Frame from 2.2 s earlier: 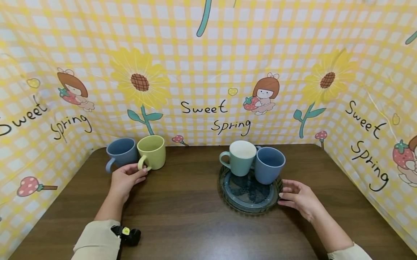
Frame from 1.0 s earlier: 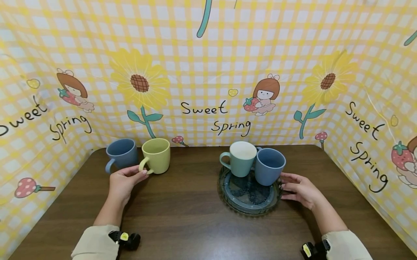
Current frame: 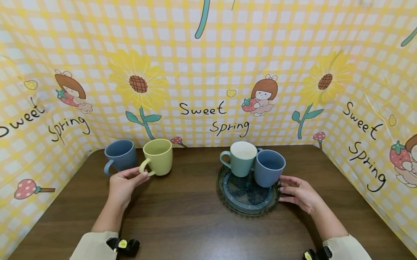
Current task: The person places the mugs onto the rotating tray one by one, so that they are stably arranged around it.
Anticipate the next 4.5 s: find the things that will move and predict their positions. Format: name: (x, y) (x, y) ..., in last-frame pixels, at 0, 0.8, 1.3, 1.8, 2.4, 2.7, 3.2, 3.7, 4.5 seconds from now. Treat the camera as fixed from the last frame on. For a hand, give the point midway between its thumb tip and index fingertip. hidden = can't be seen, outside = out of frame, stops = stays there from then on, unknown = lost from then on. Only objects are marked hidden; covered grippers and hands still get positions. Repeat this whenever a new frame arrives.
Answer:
yellow-green mug: (158, 157) (160, 158) (163, 159) (169, 158) (176, 157) (179, 158) (189, 158) (195, 157) (208, 156)
left hand: (142, 169) (143, 172) (145, 173) (150, 174) (156, 172) (160, 172) (169, 172) (175, 171) (186, 169)

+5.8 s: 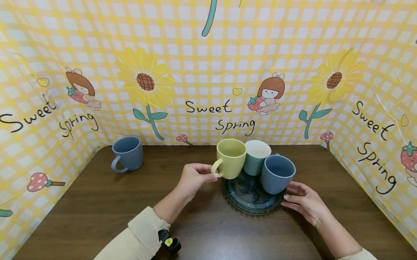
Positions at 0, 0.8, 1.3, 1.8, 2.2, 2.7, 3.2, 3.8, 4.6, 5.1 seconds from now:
yellow-green mug: (231, 158) (235, 163) (237, 165) (238, 163) (239, 162) stops
teal mug with white inside: (257, 157) (258, 156) (260, 156) (262, 156) (264, 157) (265, 156) stops
left hand: (211, 172) (218, 180) (218, 180) (219, 178) (217, 174) (212, 173) (203, 176) (193, 181) (174, 183) (162, 182)

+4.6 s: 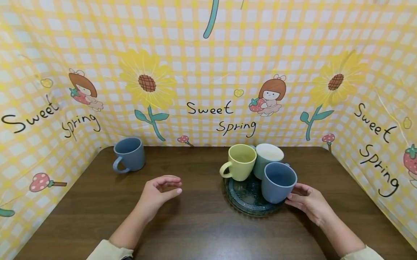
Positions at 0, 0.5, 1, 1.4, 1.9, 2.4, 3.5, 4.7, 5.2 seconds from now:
left hand: (175, 184) (163, 183) (149, 181) (139, 178) (127, 173) (121, 168) (112, 165) (116, 165) (117, 166)

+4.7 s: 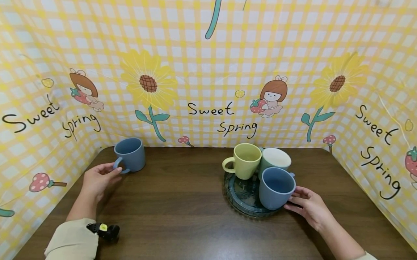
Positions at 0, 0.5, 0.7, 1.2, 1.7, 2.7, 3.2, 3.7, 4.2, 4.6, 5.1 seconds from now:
blue mug: (130, 155) (130, 155) (130, 156) (129, 158) (129, 159) (139, 161) (145, 160) (150, 159) (157, 159) (163, 158) (175, 159)
teal mug with white inside: (276, 160) (275, 160) (275, 160) (275, 160) (276, 160) (278, 161) (279, 162) (279, 163) (280, 164) stops
left hand: (116, 165) (117, 166) (118, 167) (118, 170) (117, 173) (125, 175) (130, 174) (135, 173) (140, 173) (145, 173) (154, 173)

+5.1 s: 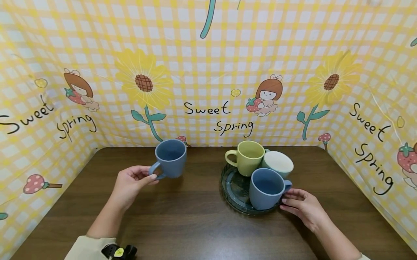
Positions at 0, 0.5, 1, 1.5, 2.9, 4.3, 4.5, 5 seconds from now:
blue mug: (171, 158) (180, 159) (188, 160) (195, 161) (222, 163) (235, 171) stops
left hand: (151, 172) (159, 173) (166, 173) (174, 173) (199, 173) (218, 182) (221, 187) (225, 191)

